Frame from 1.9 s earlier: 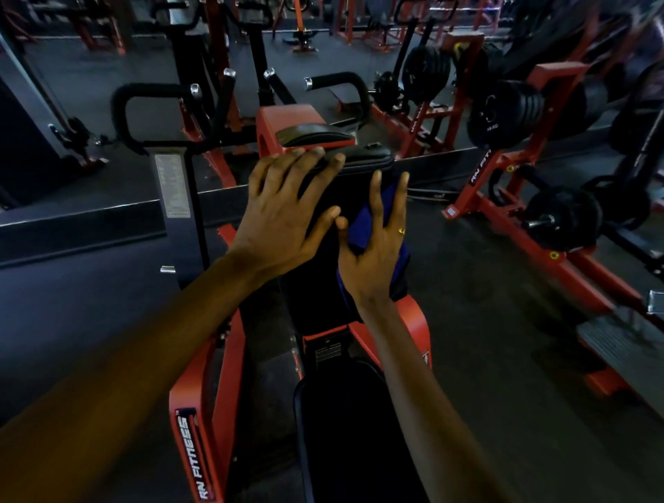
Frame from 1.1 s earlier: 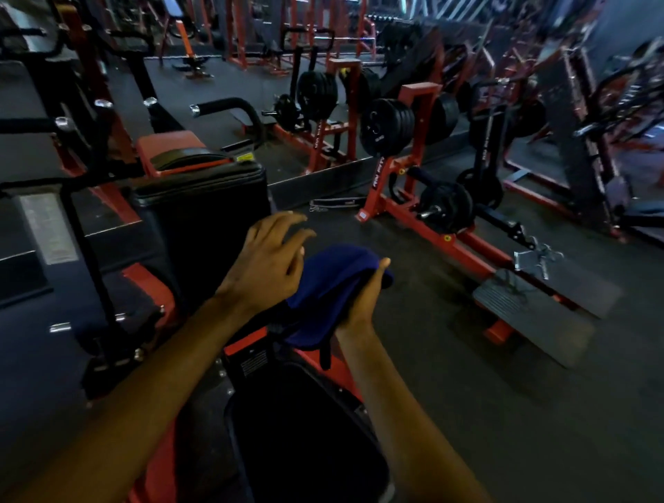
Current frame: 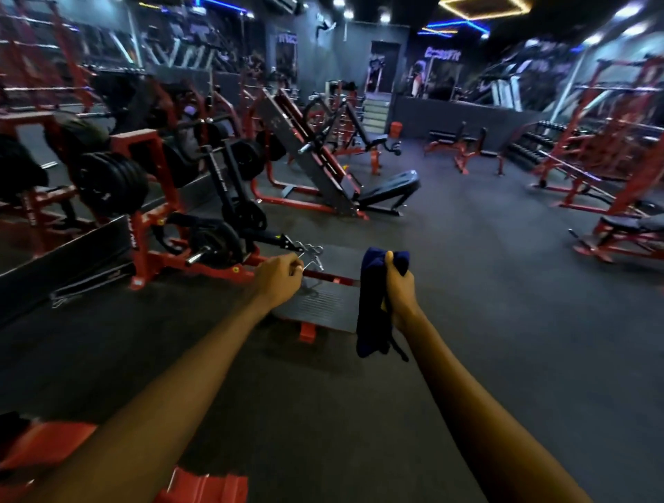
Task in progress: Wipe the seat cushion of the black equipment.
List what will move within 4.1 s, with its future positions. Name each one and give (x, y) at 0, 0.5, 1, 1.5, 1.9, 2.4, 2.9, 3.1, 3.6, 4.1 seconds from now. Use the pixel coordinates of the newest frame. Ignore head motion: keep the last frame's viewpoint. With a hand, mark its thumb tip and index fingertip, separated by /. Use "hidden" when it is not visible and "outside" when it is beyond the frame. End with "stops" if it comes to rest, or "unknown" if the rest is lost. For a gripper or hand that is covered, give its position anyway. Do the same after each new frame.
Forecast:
blue and grey cleaning cloth: (378, 301) (424, 273) (443, 246) (460, 209) (462, 189) (461, 175) (451, 156) (447, 150) (438, 149) (426, 144)
left hand: (299, 267)/(302, 269) (357, 237)/(358, 240) (403, 213)/(405, 215) (423, 189)/(423, 192) (427, 174)/(428, 176) (431, 162)/(432, 163) (425, 151)/(425, 152) (420, 145)/(421, 146) (414, 143)/(415, 144) (408, 141)/(409, 142)
right hand: (391, 255)/(380, 265) (439, 238)/(428, 247) (457, 217)/(449, 226) (468, 189)/(462, 196) (469, 171)/(463, 179) (467, 159)/(462, 165) (453, 144)/(450, 149) (448, 139)/(447, 144) (438, 138)/(437, 143) (426, 136)/(425, 140)

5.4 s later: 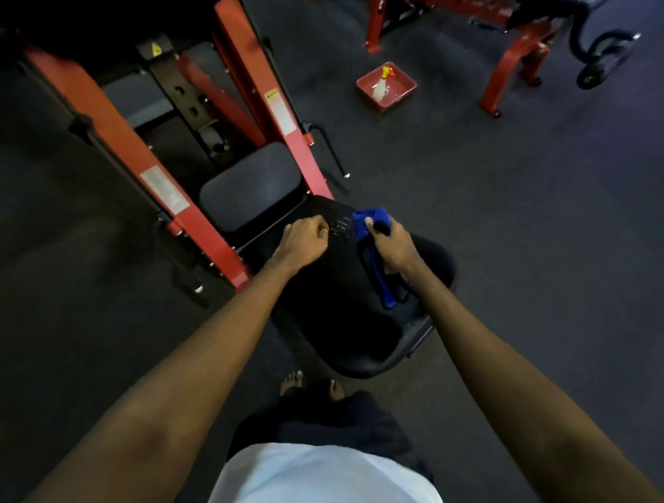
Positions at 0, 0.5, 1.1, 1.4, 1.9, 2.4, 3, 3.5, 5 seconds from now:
blue and grey cleaning cloth: (377, 254) (374, 237) (392, 297) (372, 319) (365, 328) (364, 328) (337, 324) (319, 324) (356, 333)
left hand: (320, 234)/(325, 234) (319, 251)/(321, 249) (348, 339)/(345, 334) (342, 363)/(332, 363) (348, 366)/(332, 369) (353, 363)/(334, 363) (365, 352)/(345, 351) (363, 351)/(343, 355) (360, 359)/(346, 357)
right hand: (367, 220)/(368, 226) (356, 217)/(354, 219) (375, 295)/(374, 291) (365, 329)/(357, 319) (363, 357)/(338, 344) (369, 356)/(341, 336) (339, 342)/(322, 332) (313, 344)/(301, 329) (353, 349)/(337, 335)

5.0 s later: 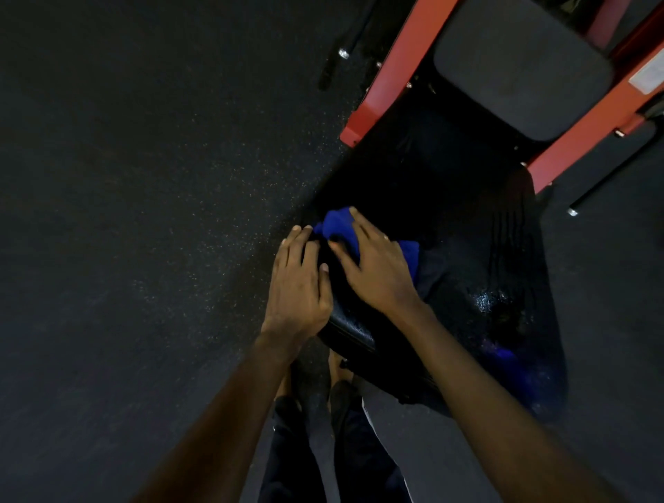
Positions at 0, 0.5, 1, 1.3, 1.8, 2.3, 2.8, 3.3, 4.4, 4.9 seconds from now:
blue and grey cleaning cloth: (366, 247) (379, 252) (386, 239) (445, 332) (443, 321) (385, 219) (357, 190) (359, 196) (417, 223) (408, 228)
left hand: (322, 265)/(318, 242) (326, 267)/(320, 236) (325, 265)/(317, 236) (367, 275)/(361, 239) (368, 281)/(358, 245) stops
right hand: (336, 247)/(352, 216) (346, 247)/(364, 218) (352, 230)/(373, 209) (408, 331)/(425, 292) (407, 309)/(426, 275) (352, 214)/(366, 186) (323, 194)/(334, 163) (324, 193)/(337, 162) (384, 218)/(405, 195) (385, 214)/(396, 210)

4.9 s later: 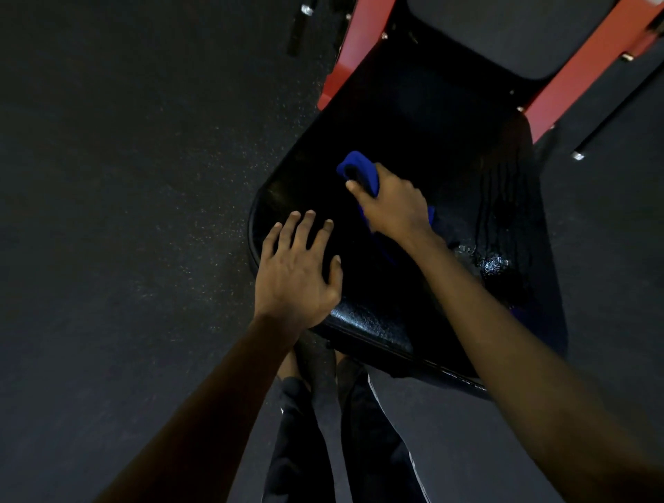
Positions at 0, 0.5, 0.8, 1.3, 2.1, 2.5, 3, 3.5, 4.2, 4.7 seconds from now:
blue and grey cleaning cloth: (380, 194) (407, 218) (404, 215) (421, 255) (444, 213) (461, 307) (481, 273) (509, 236) (496, 252) (502, 232)
left hand: (333, 256)/(321, 221) (334, 256)/(321, 221) (333, 258)/(322, 222) (352, 230)/(342, 196) (361, 230)/(348, 196) (362, 231)/(349, 196) (364, 232)/(351, 201) (391, 253)/(368, 220) stops
right hand: (352, 182)/(366, 176) (384, 177)/(394, 169) (373, 223)/(386, 176) (398, 254)/(406, 215) (422, 209)/(434, 185) (435, 306)/(444, 270) (458, 274)/(467, 246) (488, 236)/(497, 216) (476, 251)/(480, 225) (485, 230)/(493, 206)

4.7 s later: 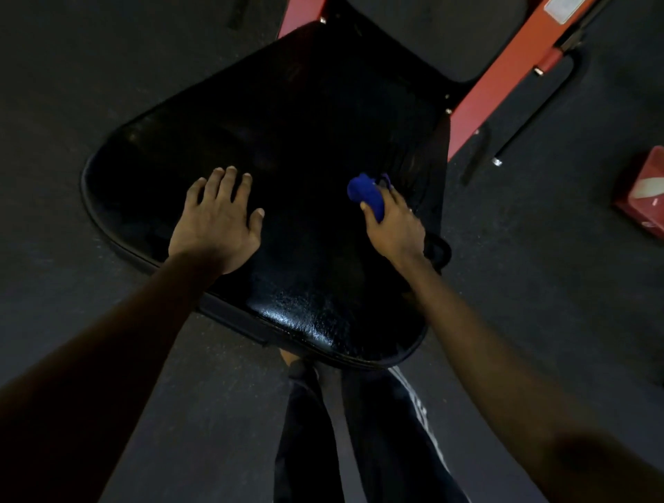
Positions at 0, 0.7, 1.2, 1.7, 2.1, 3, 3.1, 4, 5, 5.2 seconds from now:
blue and grey cleaning cloth: (384, 209) (392, 207) (390, 198) (336, 175) (250, 173) (177, 116) (158, 166) (214, 93) (299, 176) (270, 210)
left hand: (256, 212)/(239, 176) (275, 240)/(253, 209) (278, 242)/(256, 209) (277, 243)/(254, 210) (277, 244)/(254, 212) (279, 243)/(258, 214) (281, 248)/(261, 224) (277, 242)/(255, 207) (190, 206)/(166, 173) (132, 193)/(106, 162)
right hand: (365, 206)/(379, 184) (375, 207)/(387, 182) (374, 194)/(387, 174) (321, 171)/(328, 149) (235, 178)/(231, 147) (142, 130)/(147, 107) (136, 185)/(123, 147) (186, 102)/(198, 81) (279, 174)/(289, 151) (241, 222)/(247, 191)

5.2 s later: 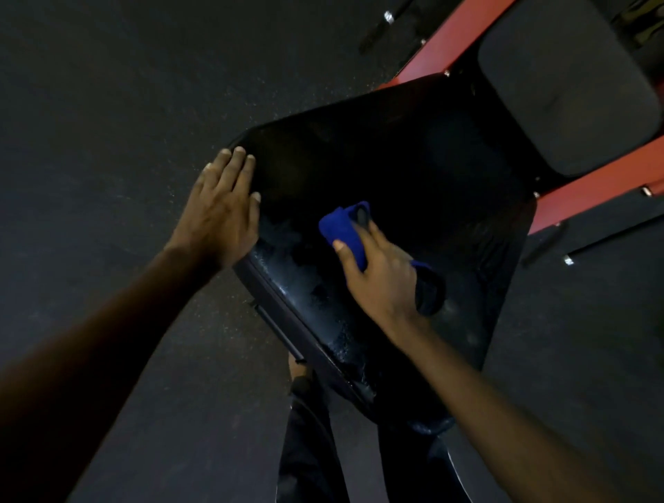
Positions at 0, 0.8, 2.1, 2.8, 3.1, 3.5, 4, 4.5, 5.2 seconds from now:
blue and grey cleaning cloth: (363, 247) (306, 296) (347, 220) (320, 114) (313, 164) (353, 139) (404, 200) (412, 305) (414, 328)
left hand: (255, 191)/(241, 155) (252, 188)/(243, 156) (273, 196)/(271, 159) (289, 194)/(276, 158) (287, 195)/(273, 161) (287, 195)/(274, 157) (287, 193)/(273, 157) (290, 193)/(274, 158) (342, 211)/(330, 172)
right hand: (336, 250)/(347, 221) (275, 294)/(274, 249) (327, 217)/(340, 184) (304, 109)/(322, 101) (291, 168)/(304, 144) (340, 131)/(358, 116) (388, 191)/(406, 182) (395, 303)/(406, 275) (393, 320)/(407, 288)

